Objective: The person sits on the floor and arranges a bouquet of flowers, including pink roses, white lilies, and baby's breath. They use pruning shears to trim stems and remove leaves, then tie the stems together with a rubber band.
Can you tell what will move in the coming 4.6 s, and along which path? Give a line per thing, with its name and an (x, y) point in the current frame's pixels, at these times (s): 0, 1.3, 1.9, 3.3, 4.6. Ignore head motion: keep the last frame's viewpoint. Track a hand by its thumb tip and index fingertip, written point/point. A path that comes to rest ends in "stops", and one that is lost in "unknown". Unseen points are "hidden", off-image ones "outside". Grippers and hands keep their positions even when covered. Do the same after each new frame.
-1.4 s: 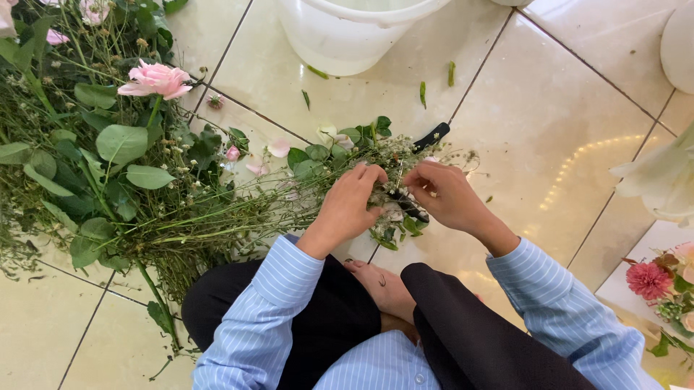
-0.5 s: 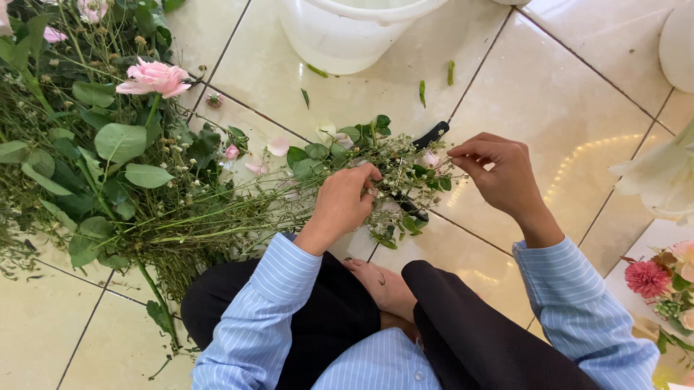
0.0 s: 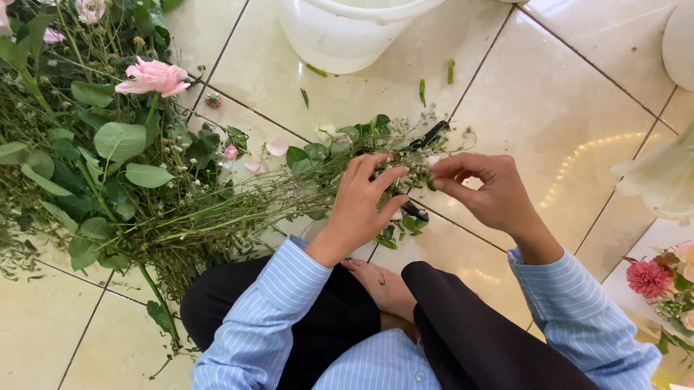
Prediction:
bunch of baby's breath: (393, 168) (389, 178) (390, 186) (384, 176) (390, 188)
left hand: (403, 193)/(402, 170) (416, 207)/(416, 219) (423, 229)/(435, 235) (362, 167)/(361, 154) (399, 193)/(403, 191)
right hand: (433, 183)/(432, 170) (431, 214)/(438, 201) (453, 222)/(467, 207) (470, 157)/(469, 147) (409, 200)/(421, 192)

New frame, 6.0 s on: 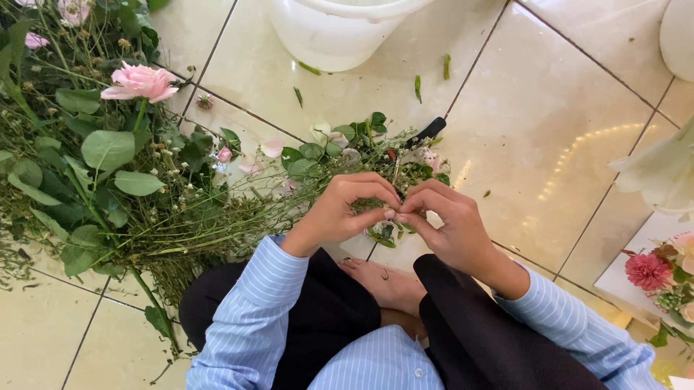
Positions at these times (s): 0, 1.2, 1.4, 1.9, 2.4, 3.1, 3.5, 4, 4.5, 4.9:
bunch of baby's breath: (386, 200) (375, 192) (377, 195) (374, 199) (369, 203) (373, 199) (369, 202) (371, 204) (368, 204) (363, 186)
left hand: (398, 213)/(403, 209) (371, 197)/(373, 197) (372, 199)/(373, 200) (382, 215)/(382, 212) (371, 218)/(378, 218) (377, 214)/(376, 210) (375, 213)/(375, 211) (377, 212)/(372, 215) (378, 219)/(371, 219) (359, 199)/(358, 200)
right hand: (397, 212)/(403, 211) (390, 226)/(399, 217) (384, 228)/(402, 207) (394, 212)/(394, 213) (394, 223)/(396, 234) (377, 213)/(385, 210) (382, 206)/(384, 206) (385, 216)/(387, 216) (388, 220)/(391, 222) (417, 206)/(415, 218)

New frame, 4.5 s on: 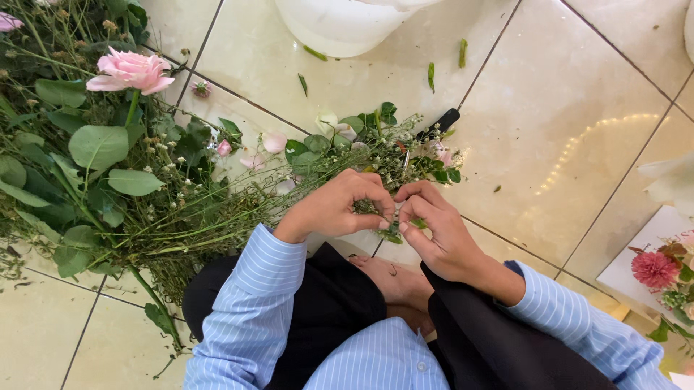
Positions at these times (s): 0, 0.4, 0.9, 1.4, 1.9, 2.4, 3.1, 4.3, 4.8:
bunch of baby's breath: (382, 206) (378, 187) (374, 183) (378, 190) (367, 204) (368, 194) (366, 202) (374, 187) (377, 193)
left hand: (393, 222)/(386, 223) (373, 202)/(373, 203) (365, 189)/(368, 185) (375, 196)/(378, 199) (376, 215)/(373, 223) (375, 187)/(378, 185) (381, 219)/(384, 211) (365, 184)/(369, 181) (378, 182)/(380, 187)
right hand: (402, 222)/(405, 225) (434, 209)/(431, 221) (430, 208)/(421, 204) (385, 205)/(389, 201) (384, 219)/(385, 228) (376, 220)/(389, 203) (391, 216)/(394, 229) (386, 180)/(387, 177) (391, 186)/(395, 187)

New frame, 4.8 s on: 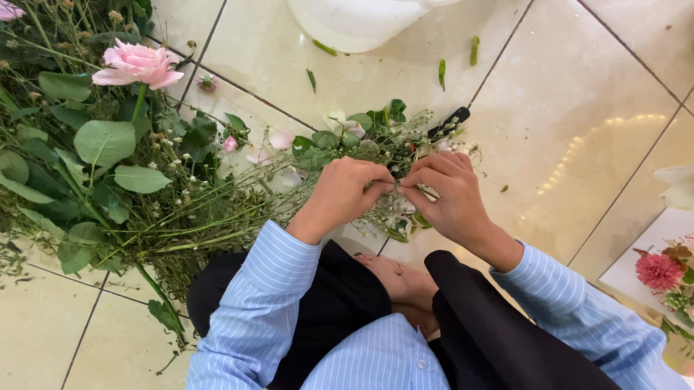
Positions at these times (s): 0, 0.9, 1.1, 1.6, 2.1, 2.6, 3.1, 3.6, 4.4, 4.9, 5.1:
left hand: (389, 182)/(391, 187) (385, 179)/(389, 179) (387, 183)/(394, 182) (388, 207)/(387, 212) (384, 226)/(386, 230) (386, 224)/(385, 226) (380, 197)/(380, 197) (374, 175)/(375, 165) (377, 189)/(384, 187) (345, 130)/(349, 119) (356, 142)/(351, 127)
right hand: (402, 185)/(407, 187) (411, 178)/(404, 176) (400, 191)/(395, 186) (399, 217)/(402, 220) (442, 203)/(443, 213) (408, 183)/(404, 176) (386, 166)/(384, 149) (389, 165)/(391, 166) (418, 191)/(415, 193) (471, 149)/(476, 162) (459, 170)/(462, 168)

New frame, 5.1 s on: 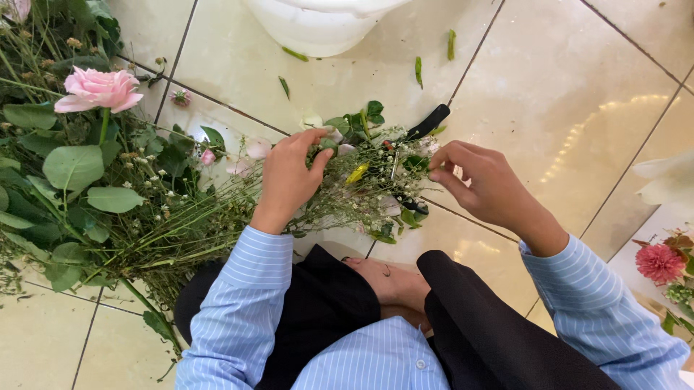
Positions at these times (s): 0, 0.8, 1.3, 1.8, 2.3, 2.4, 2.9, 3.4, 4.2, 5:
bunch of baby's breath: (358, 188) (358, 184) (353, 196) (361, 205) (362, 192) (367, 187) (380, 176) (358, 193) (365, 198) (384, 195)
left hand: (329, 149)/(324, 133) (331, 160)/(330, 162) (319, 189)/(337, 186) (342, 210)/(360, 193) (332, 159)/(332, 144) (351, 156)/(349, 142) (364, 150)/(369, 148) (348, 161)/(356, 158) (358, 188)/(367, 181) (374, 189)/(379, 191)
right hand: (433, 173)/(436, 171) (404, 197)/(394, 191) (370, 236)/(362, 188) (415, 188)/(417, 177) (420, 217)/(422, 214) (425, 212)/(427, 205) (429, 200)/(429, 196) (363, 203)/(356, 154) (389, 185)/(388, 168) (404, 180)/(415, 186)

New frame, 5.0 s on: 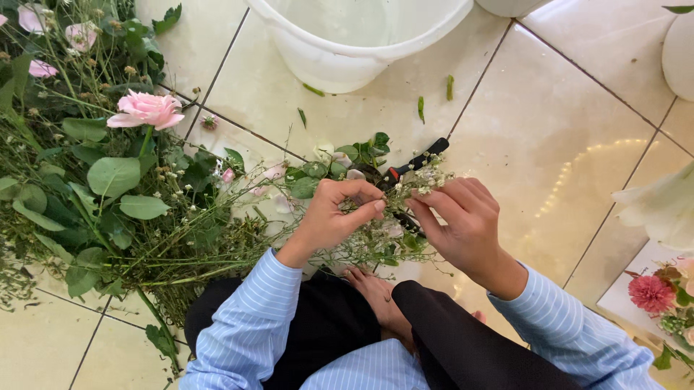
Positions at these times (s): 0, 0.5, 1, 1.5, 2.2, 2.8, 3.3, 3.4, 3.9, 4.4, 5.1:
bunch of baby's breath: (393, 208) (404, 220) (407, 231) (388, 225) (376, 227) (371, 232) (385, 236) (380, 223) (390, 212) (393, 214) (377, 223)
left hand: (383, 202)/(388, 204) (404, 211)/(411, 210) (414, 234)/(416, 237) (404, 229)/(395, 234) (387, 214)/(393, 218) (387, 229)/(385, 230) (390, 238)/(389, 243) (382, 206)/(384, 208) (387, 196)/(388, 198) (389, 203)/(398, 208) (381, 216)/(377, 218)
right hand: (410, 196)/(420, 200) (412, 218)/(418, 226) (433, 220)/(428, 230) (402, 223)/(396, 221) (390, 226)/(388, 217) (393, 235)/(393, 228) (425, 258)/(431, 246) (434, 233)/(437, 220) (408, 224)/(414, 205) (418, 215)/(419, 217) (392, 221)/(388, 219)

